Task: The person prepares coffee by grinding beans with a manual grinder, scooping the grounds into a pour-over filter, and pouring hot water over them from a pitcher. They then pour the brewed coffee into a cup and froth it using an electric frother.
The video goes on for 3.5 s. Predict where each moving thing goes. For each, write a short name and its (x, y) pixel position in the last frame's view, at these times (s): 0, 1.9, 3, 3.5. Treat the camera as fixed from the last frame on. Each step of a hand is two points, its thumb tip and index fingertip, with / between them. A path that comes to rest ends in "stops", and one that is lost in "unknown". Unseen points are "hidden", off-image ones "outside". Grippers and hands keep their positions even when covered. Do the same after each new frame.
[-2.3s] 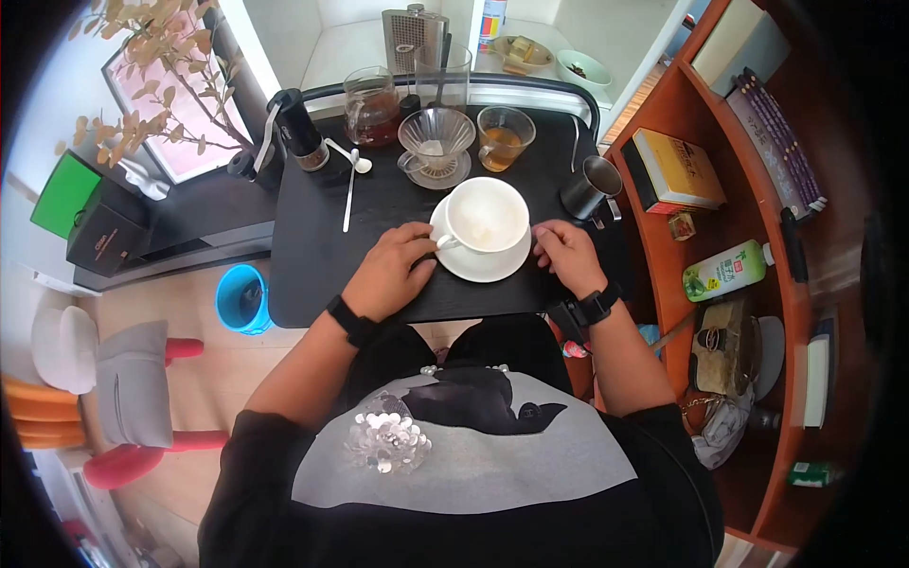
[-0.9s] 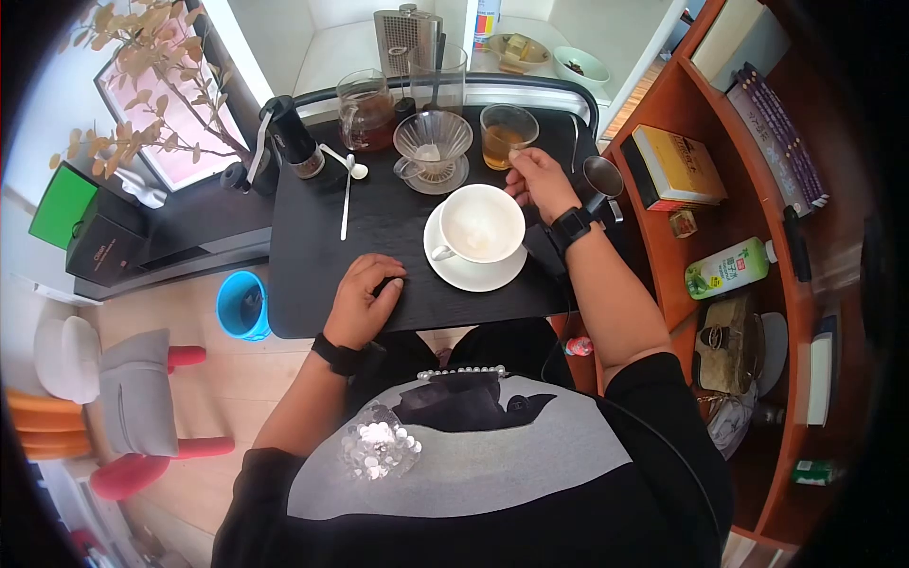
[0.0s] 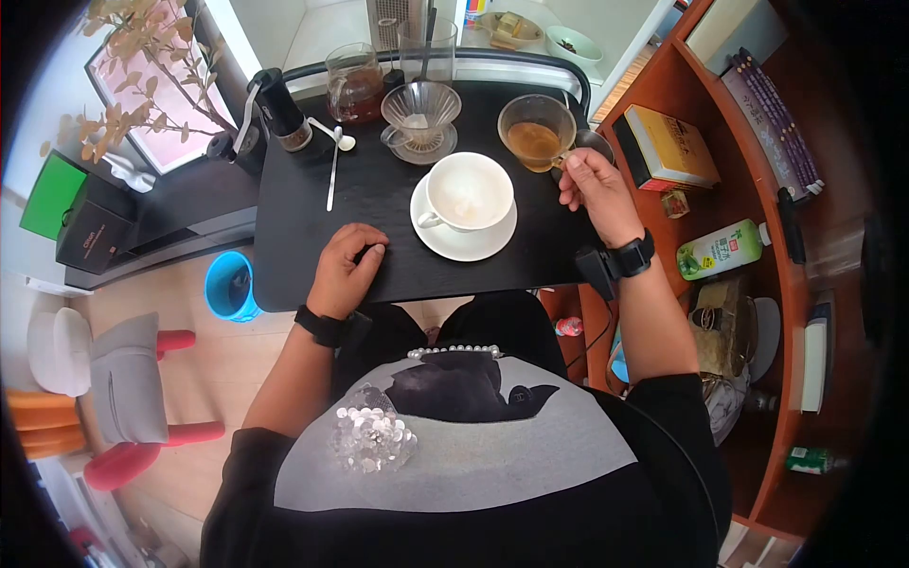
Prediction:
clear glass mug: (537, 133) (506, 162) (511, 118) (490, 112)
right hand: (571, 158)/(560, 168) (538, 193)/(544, 180) (541, 132)/(531, 144) (514, 130)/(504, 134)

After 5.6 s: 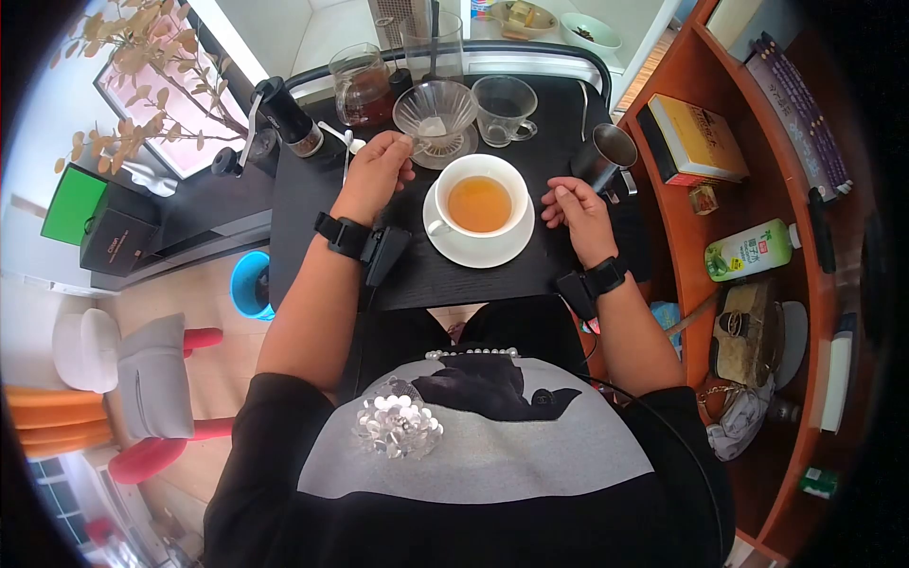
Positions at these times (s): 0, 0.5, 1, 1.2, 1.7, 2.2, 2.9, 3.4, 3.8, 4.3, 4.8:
black electric milk frother: (401, 80) (401, 80) (401, 80) (401, 80) (401, 80) (401, 80) (401, 76) (386, 42) (502, 137) (587, 174) (525, 172)
left hand: (407, 138)/(412, 154) (408, 138)/(411, 156) (407, 139)/(412, 153) (389, 141)/(391, 140) (351, 202)/(359, 219) (346, 191)/(353, 213) (394, 51)/(389, 55) (361, 1)/(358, 8) (364, 51)/(391, 54) (390, 225)/(409, 221) (289, 244)/(317, 256)

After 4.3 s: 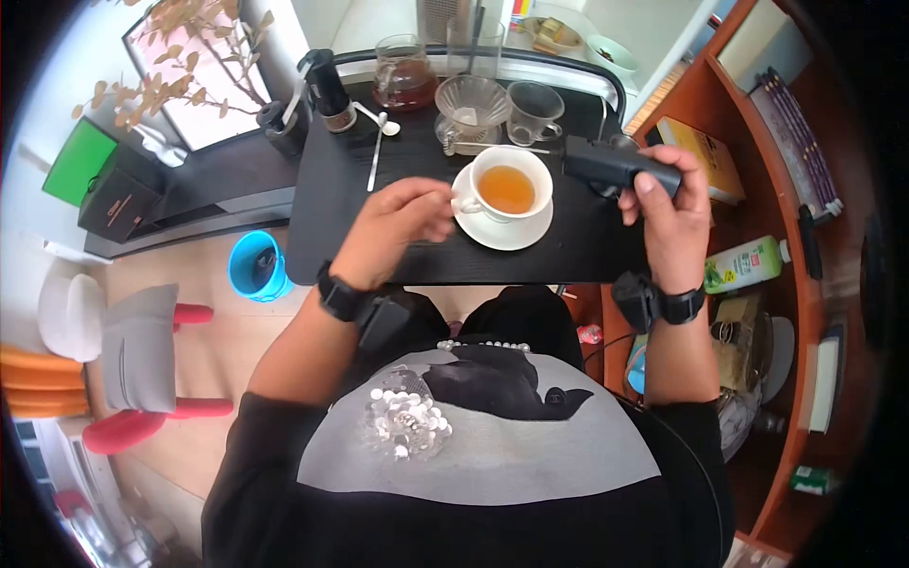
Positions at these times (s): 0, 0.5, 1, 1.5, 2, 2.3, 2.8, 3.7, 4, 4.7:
black electric milk frother: (614, 165) (564, 157) (558, 150) (544, 154) (544, 142) (553, 154) (569, 131) (558, 155) stops
left hand: (434, 192)/(450, 192) (322, 205)/(345, 222) (322, 345)/(321, 336) (349, 346)/(349, 338) (350, 347)/(349, 335) (353, 351)/(352, 336) (351, 347)/(349, 336) (390, 329)/(395, 332) (430, 223)/(437, 213) (466, 210)/(468, 202)
right hand: (637, 176)/(650, 150) (570, 163)/(567, 121) (559, 151)/(562, 118) (545, 161)/(546, 125) (547, 148)/(547, 112) (552, 153)/(551, 117) (571, 141)/(575, 106) (560, 160)/(562, 127) (567, 154)/(571, 119) (568, 163)/(572, 130)

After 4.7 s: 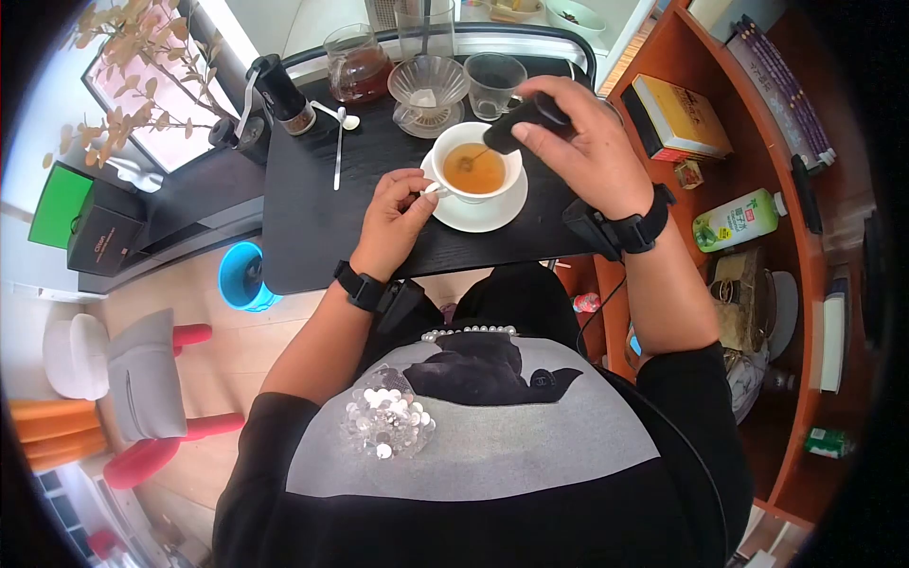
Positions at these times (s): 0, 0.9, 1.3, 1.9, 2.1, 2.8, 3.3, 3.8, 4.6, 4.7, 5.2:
black electric milk frother: (521, 124) (531, 117) (528, 118) (535, 137) (532, 117) (604, 136) (620, 142) (625, 143) stops
right hand: (530, 134)/(530, 98) (536, 122)/(540, 87) (534, 123)/(540, 87) (540, 133)/(544, 99) (541, 120)/(548, 85) (627, 125)/(633, 104) (642, 136)/(645, 116) (649, 137)/(652, 119) stops

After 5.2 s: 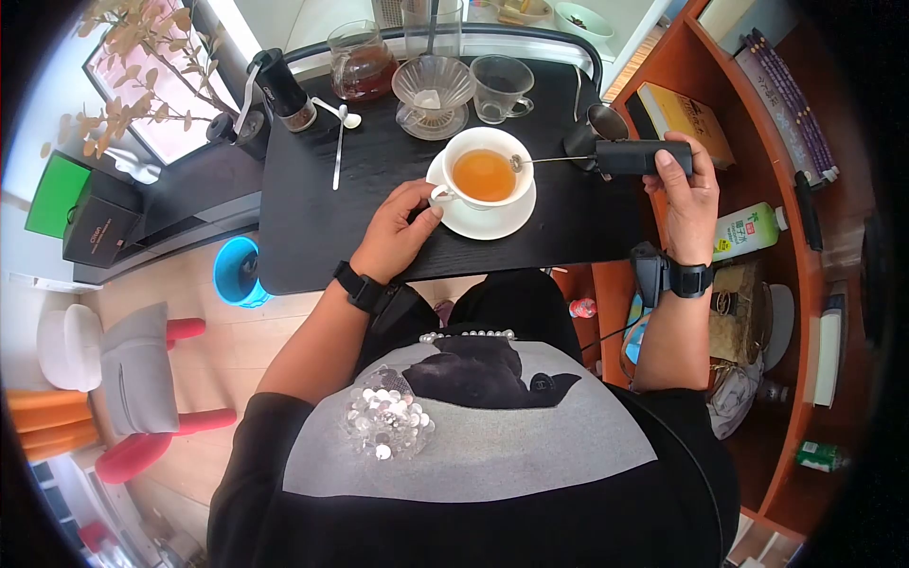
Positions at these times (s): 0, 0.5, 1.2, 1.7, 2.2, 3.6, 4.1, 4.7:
black electric milk frother: (635, 158) (646, 159) (410, 193) (300, 183) (347, 153) (403, 62) (403, 62) hidden
left hand: (440, 212)/(444, 193) (411, 212)/(416, 197) (408, 207)/(424, 197) (295, 198)/(288, 208) (341, 169)/(332, 179) (375, 135)/(364, 118) (441, 201)/(443, 195) (442, 191)/(445, 204)
right hand: (660, 153)/(665, 135) (674, 162)/(675, 146) (437, 234)/(443, 211) (554, 208)/(547, 201) (570, 201)/(565, 200) (566, 195)/(561, 189) (579, 149)/(584, 136) (615, 160)/(602, 176)

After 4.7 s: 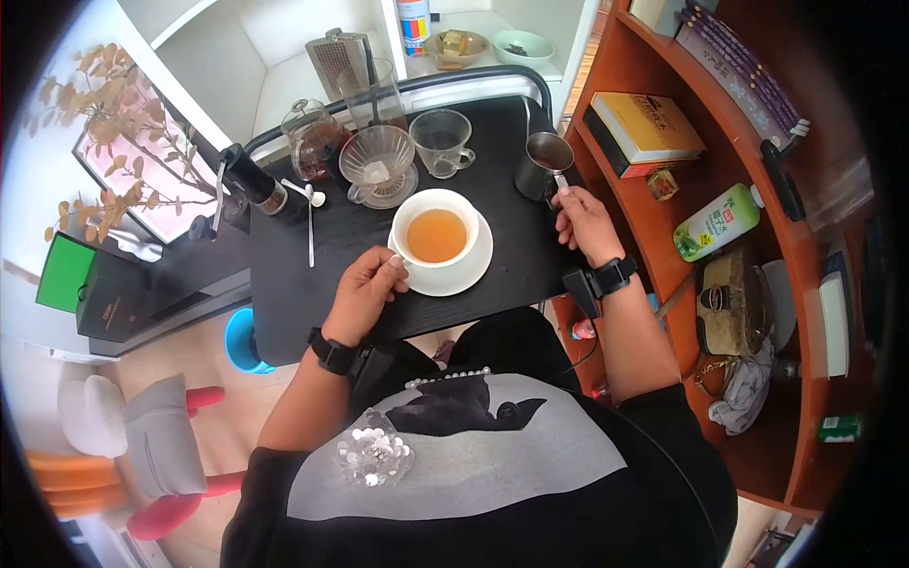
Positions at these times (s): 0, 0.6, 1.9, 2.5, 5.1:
white ceramic cup: (435, 230) (436, 227) (489, 169) (494, 169) (517, 175)
stainless steel pitcher: (543, 165) (530, 203) (524, 213) stops
left hand: (396, 259)/(403, 270) (394, 256)/(403, 267) (442, 179)/(443, 192) (455, 176)/(449, 185) (500, 184)/(491, 175)
right hand: (563, 189)/(557, 207) (547, 235)/(539, 251) (572, 230)/(562, 240) stops

